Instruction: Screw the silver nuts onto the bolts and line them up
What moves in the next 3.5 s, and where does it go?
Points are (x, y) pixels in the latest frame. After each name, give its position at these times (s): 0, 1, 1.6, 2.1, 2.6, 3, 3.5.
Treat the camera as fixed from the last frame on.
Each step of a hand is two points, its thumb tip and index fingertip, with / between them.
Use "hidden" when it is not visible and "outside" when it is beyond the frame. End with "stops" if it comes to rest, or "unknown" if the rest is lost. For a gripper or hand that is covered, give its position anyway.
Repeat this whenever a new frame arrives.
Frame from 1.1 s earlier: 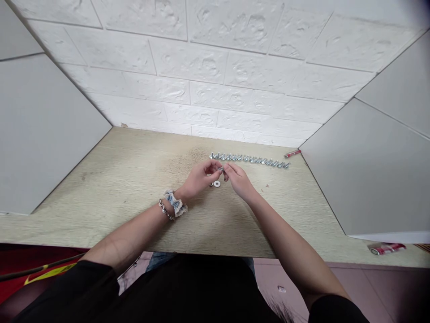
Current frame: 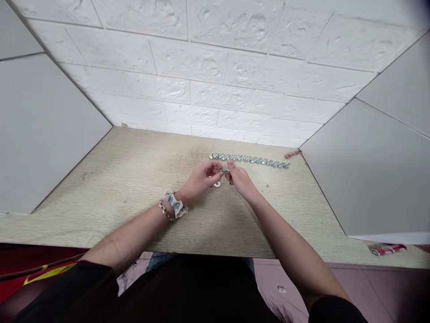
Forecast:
right hand: (227, 159)/(229, 181) (221, 166)/(222, 173) (221, 174)/(223, 169) (224, 162)/(226, 178) (222, 161)/(224, 176) (219, 167)/(223, 173) (220, 172)/(222, 170)

